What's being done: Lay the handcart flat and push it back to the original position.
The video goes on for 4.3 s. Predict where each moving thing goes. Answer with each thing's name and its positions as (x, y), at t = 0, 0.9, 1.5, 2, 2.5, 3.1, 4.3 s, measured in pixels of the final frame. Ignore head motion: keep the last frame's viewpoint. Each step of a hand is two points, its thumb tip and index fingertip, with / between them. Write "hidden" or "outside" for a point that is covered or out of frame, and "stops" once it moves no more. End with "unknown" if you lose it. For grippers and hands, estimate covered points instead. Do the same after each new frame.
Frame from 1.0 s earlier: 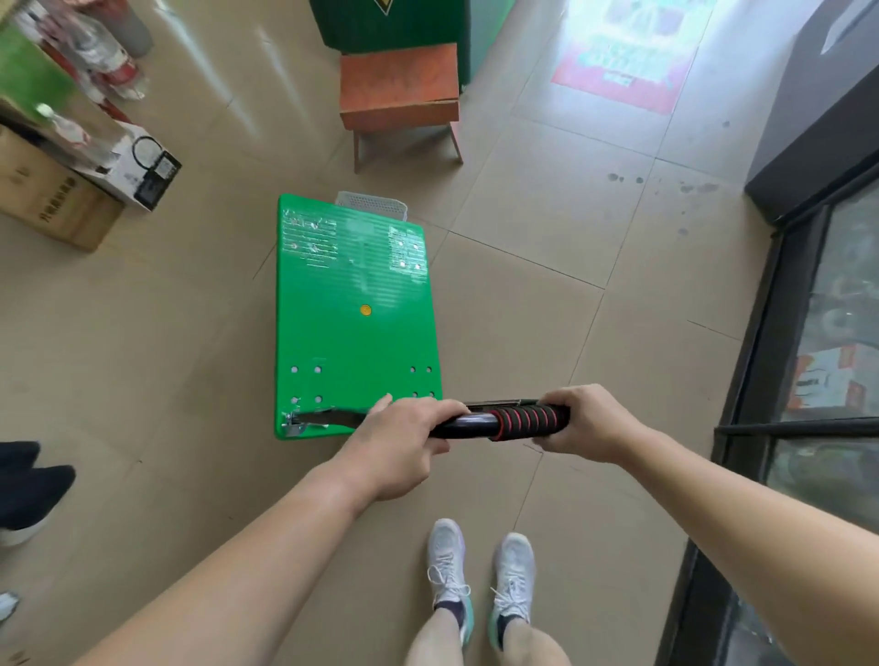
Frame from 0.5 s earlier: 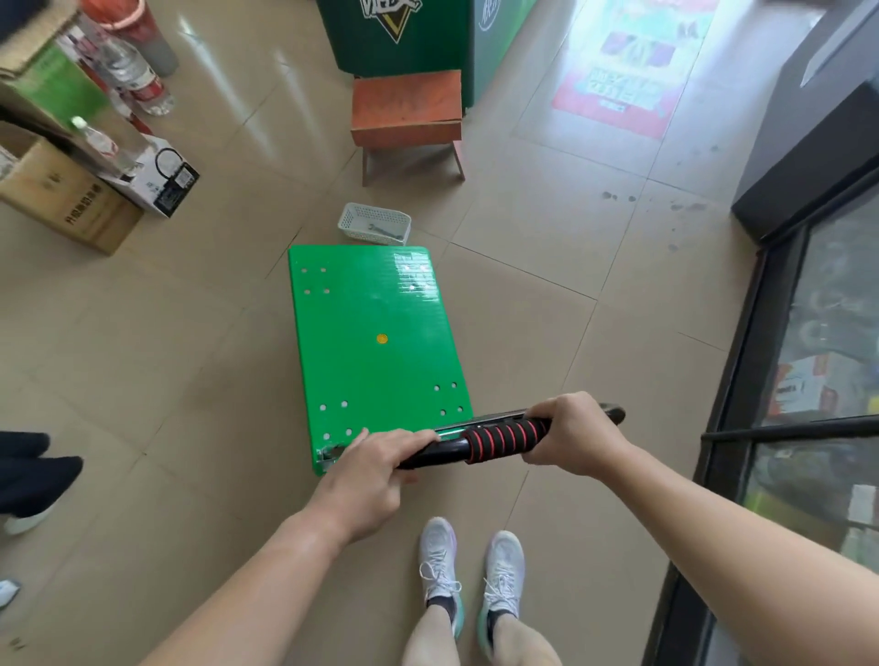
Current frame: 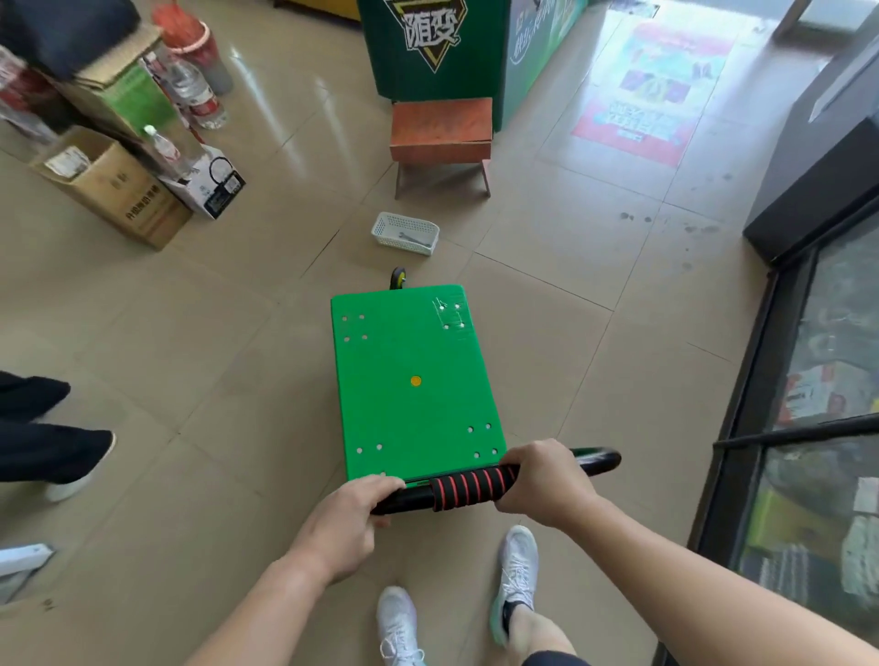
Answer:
green platform handcart: (416, 390) (331, 470) (359, 449) (383, 371) (418, 282) (401, 314) (390, 347)
left hand: (357, 523)/(398, 488) (271, 594)/(323, 548) (251, 575)/(308, 540) (273, 460)/(332, 429) (327, 342)/(362, 326) (346, 387)/(355, 369) (334, 431)/(349, 403)
right hand: (506, 497)/(506, 484) (413, 602)/(419, 566) (390, 628)/(396, 597) (415, 490)/(410, 469) (443, 357)/(442, 345) (427, 400)/(439, 387) (419, 452)/(431, 433)

